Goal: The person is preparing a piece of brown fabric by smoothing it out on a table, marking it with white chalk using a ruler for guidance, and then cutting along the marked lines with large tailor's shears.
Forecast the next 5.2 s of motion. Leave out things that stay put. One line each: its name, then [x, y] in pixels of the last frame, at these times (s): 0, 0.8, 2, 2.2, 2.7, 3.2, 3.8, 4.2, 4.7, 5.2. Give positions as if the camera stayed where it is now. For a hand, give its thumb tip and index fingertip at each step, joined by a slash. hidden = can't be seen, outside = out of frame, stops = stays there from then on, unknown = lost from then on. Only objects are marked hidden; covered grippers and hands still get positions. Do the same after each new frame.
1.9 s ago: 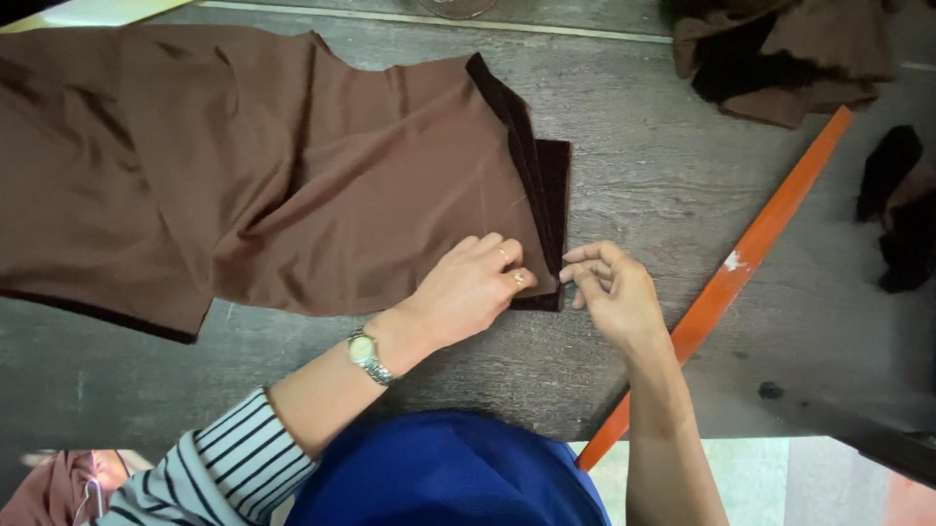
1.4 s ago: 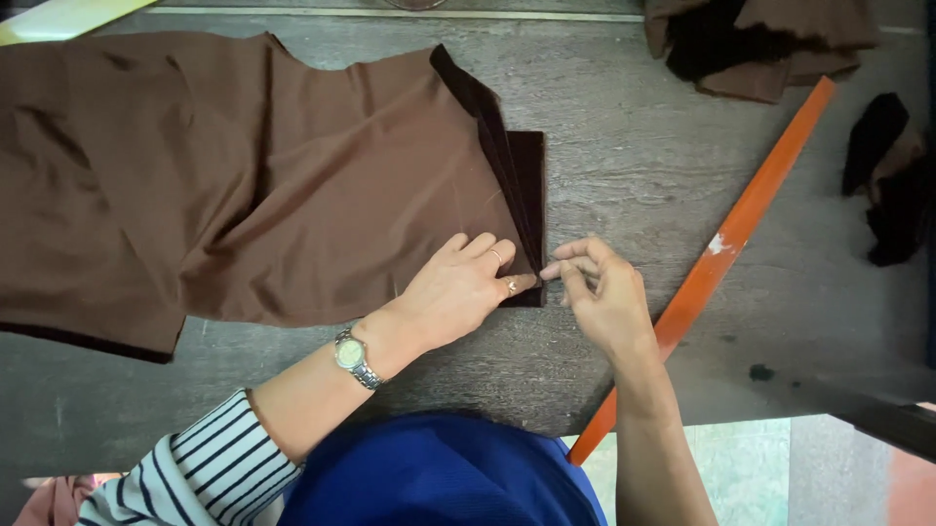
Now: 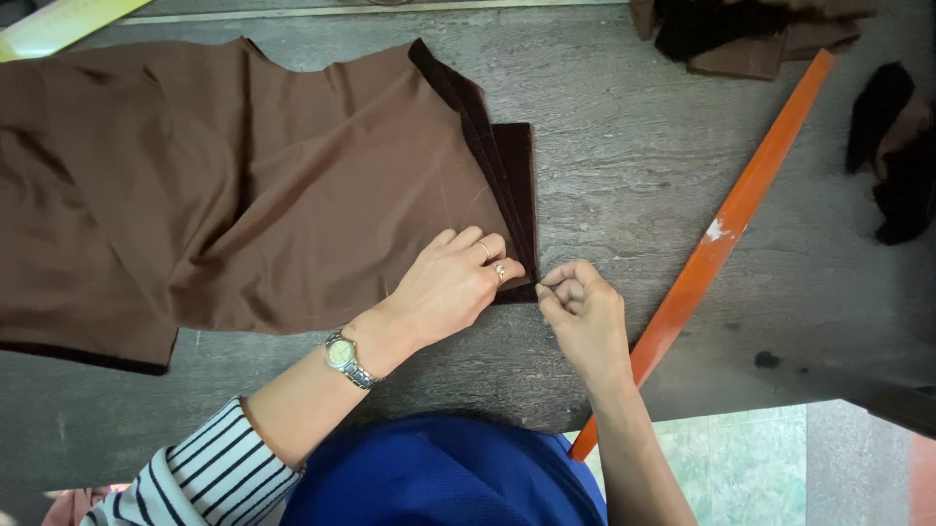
brown fabric panel with dark velvet edges: [227, 190] [225, 189] [203, 201] [197, 203] [186, 207] [186, 204] [184, 209] [181, 205] [177, 201] [171, 203]
left hand: [501, 280]/[498, 280] [497, 280]/[495, 282] [320, 311]/[331, 305] [308, 330]/[310, 314] [276, 334]/[297, 315] [271, 323]/[292, 310] [266, 318]/[292, 307] [257, 309]/[273, 302] [251, 305]/[265, 302] [231, 303]/[249, 299]
right hand: [543, 291]/[545, 285] [543, 287]/[541, 273] [514, 259]/[529, 236] [507, 264]/[524, 233] [524, 263]/[528, 238] [526, 266]/[526, 248] [511, 269]/[526, 238] [515, 265]/[528, 239] [519, 264]/[528, 240] [523, 262]/[529, 242]

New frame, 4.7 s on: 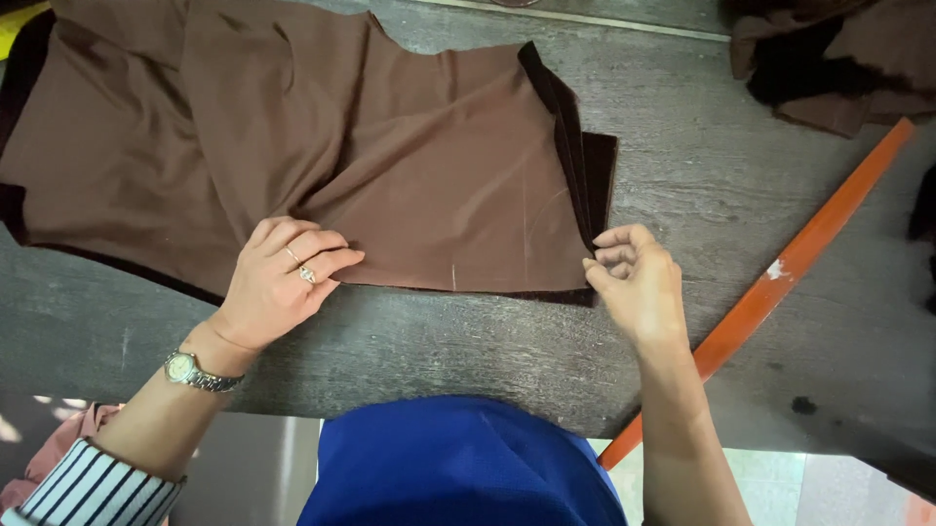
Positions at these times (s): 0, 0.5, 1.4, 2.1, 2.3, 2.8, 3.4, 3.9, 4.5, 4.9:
brown fabric panel with dark velvet edges: [300, 149] [299, 149] [300, 154] [295, 155] [294, 155] [289, 150] [291, 125] [299, 143] [299, 151] [294, 160]
left hand: [342, 258]/[355, 258] [329, 251]/[346, 251] [340, 280]/[350, 276] [364, 122]/[363, 73] [348, 124]/[349, 64] [410, 98]/[414, 61] [552, 120]/[558, 119] [550, 223]/[544, 214] [476, 235]/[492, 220] [403, 242]/[416, 226]

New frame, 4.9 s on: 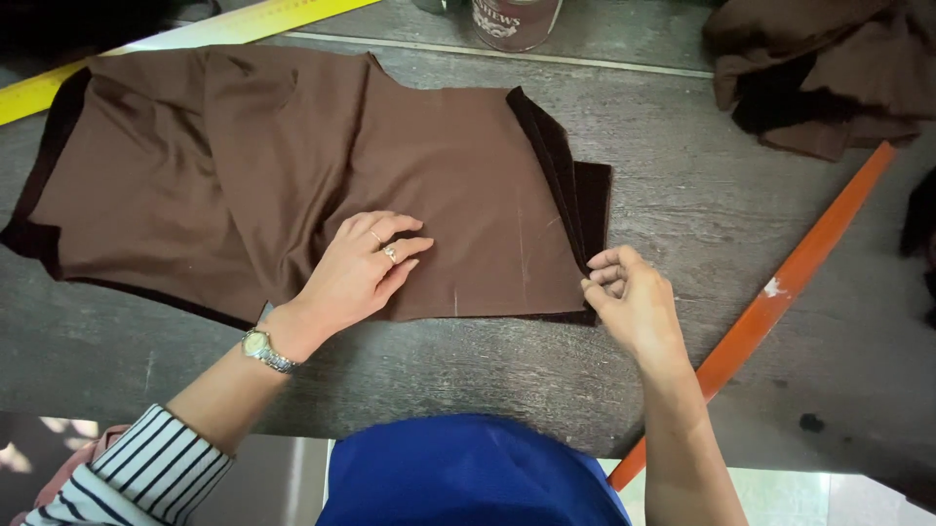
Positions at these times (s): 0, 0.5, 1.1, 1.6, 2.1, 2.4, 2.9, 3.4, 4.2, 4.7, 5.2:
brown fabric panel with dark velvet edges: [314, 187] [313, 189] [313, 195] [313, 191] [313, 185] [312, 185] [328, 177] stops
left hand: [413, 261]/[425, 246] [428, 331]/[441, 307] [415, 292]/[423, 288] [407, 291]/[414, 294] [425, 324]/[430, 302] [512, 294]/[520, 282] [565, 300]/[576, 293] [569, 303]/[579, 300] [577, 303]/[581, 303] stops
right hand: [588, 289]/[593, 270] [588, 291]/[593, 271] [590, 292]/[594, 271] [589, 293]/[592, 273] [591, 291]/[594, 269] [593, 290]/[596, 267] [613, 279]/[604, 269] [605, 302]/[601, 276] [603, 310]/[604, 285] [606, 309]/[608, 290] [624, 304]/[626, 288]

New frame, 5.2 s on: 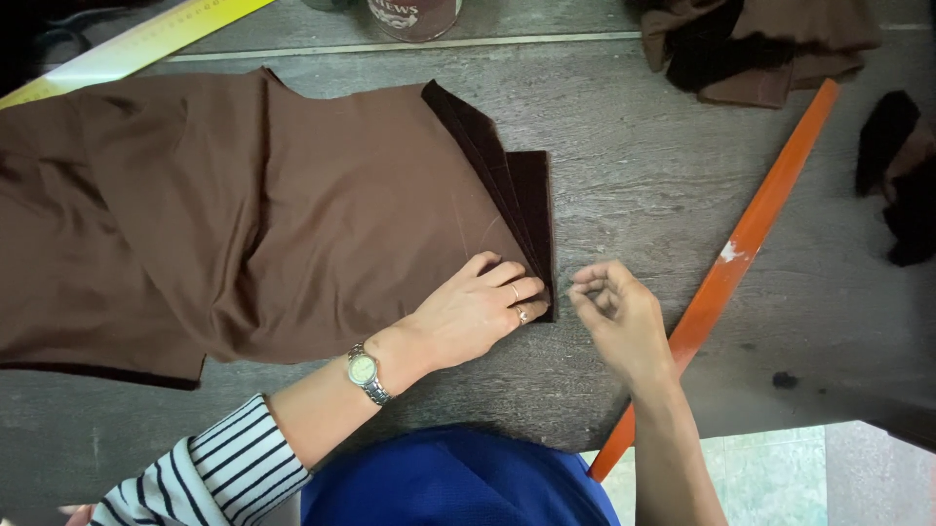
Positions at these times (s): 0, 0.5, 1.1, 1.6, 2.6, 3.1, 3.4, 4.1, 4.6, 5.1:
left hand: [525, 313]/[534, 307] [524, 314]/[531, 310] [500, 206]/[499, 193] [502, 199]/[505, 191] [516, 204]/[510, 198] [520, 199]/[516, 185] [519, 200]/[516, 187] [485, 307]/[504, 244] [500, 262]/[509, 205] [500, 168]/[493, 159]
right hand: [576, 300]/[576, 282] [550, 304]/[549, 296] [549, 300]/[549, 297] [544, 299]/[552, 305] [550, 303]/[550, 296] [553, 300]/[523, 262] [549, 301]/[516, 269] [543, 301]/[515, 266] stops

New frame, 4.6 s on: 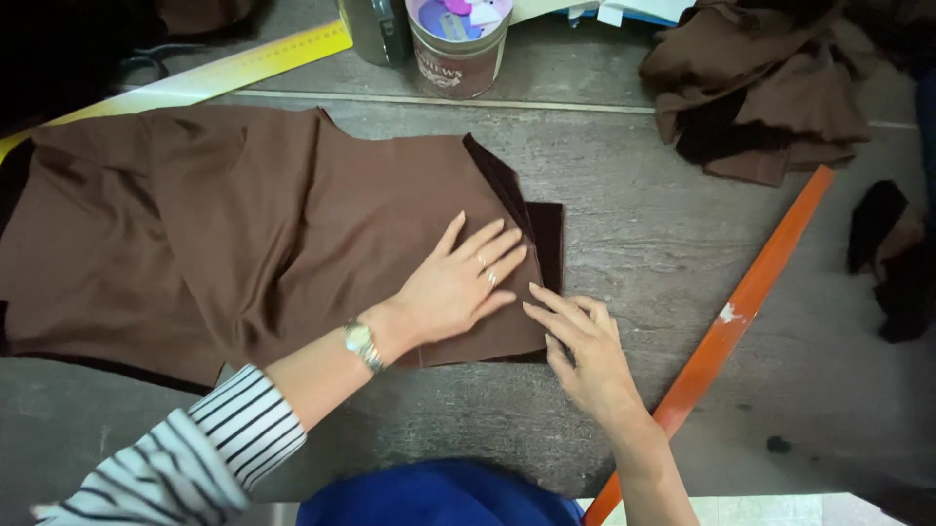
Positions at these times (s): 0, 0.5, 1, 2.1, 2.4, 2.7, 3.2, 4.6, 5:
brown fabric panel with dark velvet edges: [271, 245] [271, 245] [268, 246] [273, 240] [273, 239] [269, 238] [266, 238] [277, 248] [290, 260]
left hand: [515, 301]/[527, 249] [520, 214]/[515, 206] [526, 239]/[515, 227] [507, 331]/[520, 311] [505, 360]/[523, 322] [521, 336]/[529, 319] [512, 341]/[545, 330] [522, 340]/[547, 337] [532, 347]/[556, 338]
right hand: [551, 340]/[526, 307] [551, 337]/[527, 307] [553, 339]/[528, 308] [549, 339]/[531, 309] [549, 339]/[531, 308] [550, 338]/[534, 306] [582, 332]/[563, 300] [591, 309]/[580, 276] [679, 142]/[664, 131]

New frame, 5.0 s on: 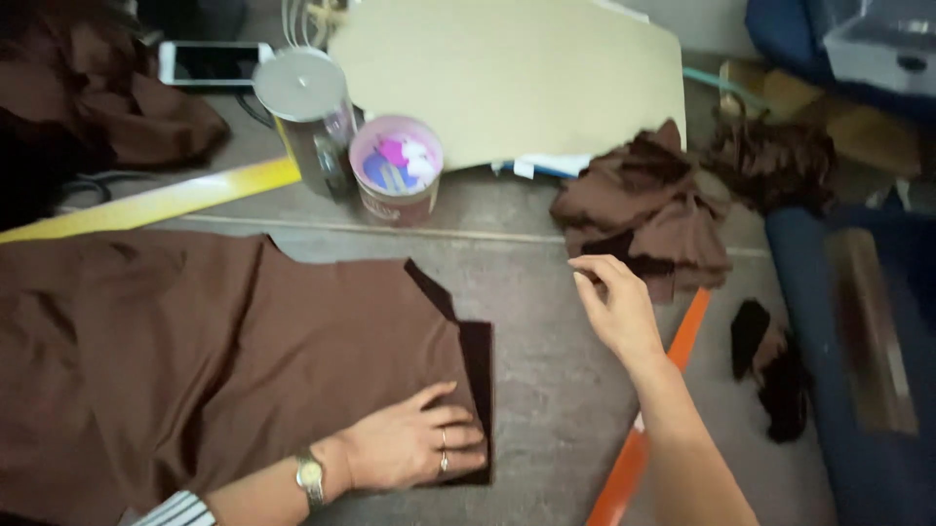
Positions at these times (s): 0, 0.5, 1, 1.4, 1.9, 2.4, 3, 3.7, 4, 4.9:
green-handled tailor's shears: [82, 191] [82, 191] [82, 191] [82, 191] [82, 191] [82, 191] [82, 191] [99, 210] [97, 193] [480, 356]
left hand: [460, 471]/[483, 459] [449, 466]/[476, 460] [452, 468]/[483, 458] [461, 469]/[488, 459] [449, 471]/[478, 463] [153, 237]/[162, 233] outside outside [8, 260]/[7, 240] [37, 261]/[47, 231]
right hand: [580, 279]/[568, 267] [547, 231]/[545, 216] [598, 265]/[632, 202] [632, 262]/[634, 223] [590, 287]/[617, 247] [589, 295]/[605, 271] [185, 190]/[184, 189] [108, 212]/[85, 187] [109, 197]/[83, 163] [461, 408]/[476, 377]

